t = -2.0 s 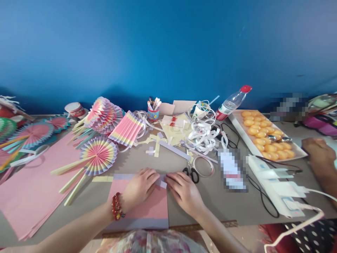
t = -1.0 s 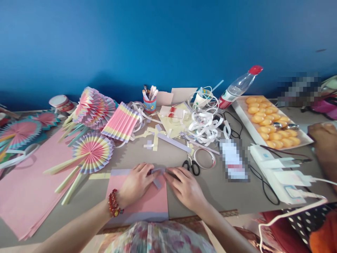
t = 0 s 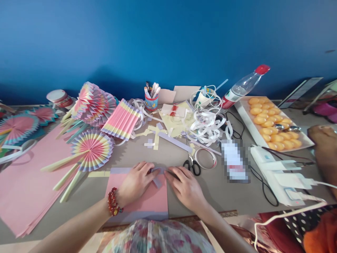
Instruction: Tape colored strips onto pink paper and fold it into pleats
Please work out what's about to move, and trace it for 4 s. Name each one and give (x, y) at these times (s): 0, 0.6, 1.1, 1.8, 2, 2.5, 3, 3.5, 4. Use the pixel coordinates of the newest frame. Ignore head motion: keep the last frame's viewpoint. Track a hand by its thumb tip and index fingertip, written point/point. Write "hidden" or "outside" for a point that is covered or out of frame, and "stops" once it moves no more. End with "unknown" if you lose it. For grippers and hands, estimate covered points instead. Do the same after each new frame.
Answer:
purple paper strip: (157, 170) (156, 170) (154, 170) (153, 173) (153, 176) (163, 175) (168, 173) (169, 172) (171, 173)
left hand: (153, 175)/(159, 171) (153, 175)/(159, 171) (152, 175)/(159, 171) (151, 174)/(158, 171) (150, 174)/(161, 167) (155, 180)/(161, 164) (160, 176)/(165, 173) (157, 176)/(166, 175) (157, 176)/(165, 174)
right hand: (172, 180)/(163, 174) (172, 179)/(163, 173) (171, 179)/(163, 170) (166, 183)/(163, 171) (165, 186)/(163, 171) (168, 169)/(168, 168) (182, 159)/(180, 154) (186, 166)/(183, 164) (189, 172)/(184, 170)

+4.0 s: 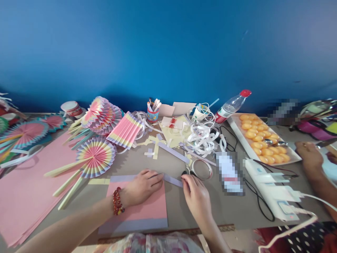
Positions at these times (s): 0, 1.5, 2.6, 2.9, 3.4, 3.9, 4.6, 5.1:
purple paper strip: (170, 179) (149, 187) stops
roll of double-sided tape: (201, 169) (201, 169) (201, 169) (203, 169) (190, 174) (170, 170) (164, 173) (167, 166)
left hand: (155, 185)/(164, 184) (142, 199)/(152, 186) (149, 194)/(155, 176) (149, 195)/(157, 180) (153, 186)/(157, 182) (161, 177)/(158, 180) (142, 173)/(143, 181) (62, 182)/(69, 189)
right hand: (186, 182)/(182, 180) (171, 180)/(165, 176) (202, 182)/(199, 177) (204, 179)/(200, 179) (200, 191)/(195, 188) (175, 186)/(169, 188) (168, 185)/(166, 189) (171, 180)/(169, 180)

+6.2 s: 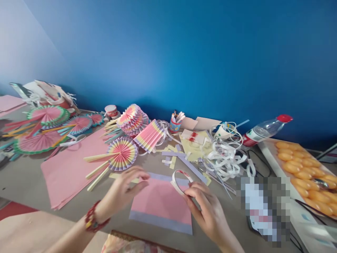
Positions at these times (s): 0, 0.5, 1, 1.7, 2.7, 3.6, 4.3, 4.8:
roll of double-sided tape: (183, 182) (183, 185) (193, 188) (210, 189) (203, 181) (204, 182) (203, 180) (202, 179)
left hand: (144, 181)/(147, 179) (170, 185)/(168, 187) (153, 175)/(148, 180) (147, 177)/(145, 181) (137, 175)/(138, 179) stops
right hand: (188, 197)/(186, 198) (187, 197)/(184, 200) (197, 198)/(194, 199) (207, 191)/(205, 191) (197, 191)/(192, 194) (195, 190)/(191, 191) (193, 188)/(190, 189) (194, 186)/(190, 188)

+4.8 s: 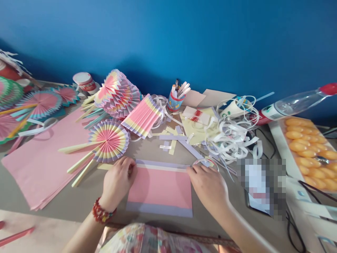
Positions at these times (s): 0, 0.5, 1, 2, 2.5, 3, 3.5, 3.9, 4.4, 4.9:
roll of double-sided tape: (206, 166) (205, 166) (205, 166) (208, 167) (207, 167) (207, 171) (216, 175) (216, 190) (211, 210) (213, 206)
left hand: (134, 166)/(134, 168) (134, 166)/(134, 169) (134, 166)/(134, 169) (180, 186)/(185, 182) (180, 185)/(185, 182) (179, 186)/(187, 180) (179, 185)/(185, 182) (205, 192)/(202, 189) (175, 194)/(169, 199) (134, 197)/(130, 203)
right hand: (196, 173)/(192, 175) (196, 174)/(192, 175) (196, 172)/(194, 174) (197, 171)/(194, 173) (200, 176)/(194, 175) (200, 179)/(194, 178) (217, 187)/(210, 179) (218, 201)/(207, 194) (216, 219)/(205, 209) (217, 218)/(209, 208)

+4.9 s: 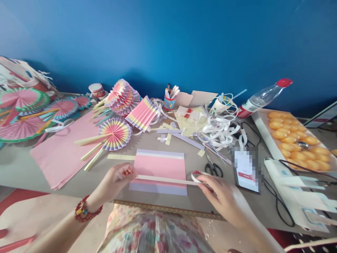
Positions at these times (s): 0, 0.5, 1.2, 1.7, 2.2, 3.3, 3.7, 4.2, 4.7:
left hand: (136, 173)/(133, 178) (132, 176)/(131, 182) (131, 178)/(129, 183) (131, 178)/(128, 184) (131, 179)/(130, 183) (131, 179)/(130, 183) (130, 178)/(128, 182) (134, 180)/(139, 178) (177, 201)/(179, 198)
right hand: (204, 185)/(198, 181) (199, 187)/(197, 193) (198, 192)/(191, 194) (200, 192)/(192, 195) (200, 192)/(192, 194) (200, 192)/(191, 194) (200, 192)/(191, 194) (198, 190)/(190, 191) (195, 189)/(191, 191)

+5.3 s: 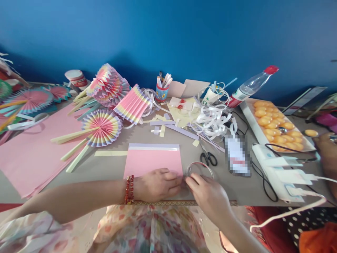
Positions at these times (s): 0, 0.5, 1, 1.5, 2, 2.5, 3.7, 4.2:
pink paper sheet with purple borders: (153, 163) (153, 163) (153, 163) (153, 163) (143, 160) (159, 164) (154, 165) (152, 165)
roll of double-sided tape: (200, 173) (202, 178) (211, 170) (205, 141) (209, 143) stops
left hand: (175, 193)/(179, 188) (173, 194)/(180, 188) (174, 196)/(179, 189) (184, 212)/(188, 184) (160, 187)/(174, 169) (149, 174)/(156, 150) (133, 181)/(141, 155) (136, 177)/(143, 153)
right hand: (194, 182)/(190, 186) (196, 187)/(188, 186) (214, 179)/(213, 166) (203, 149)/(198, 142) (175, 161)/(167, 152) (173, 165)/(169, 150) (169, 173)/(164, 150) (165, 180)/(162, 150)

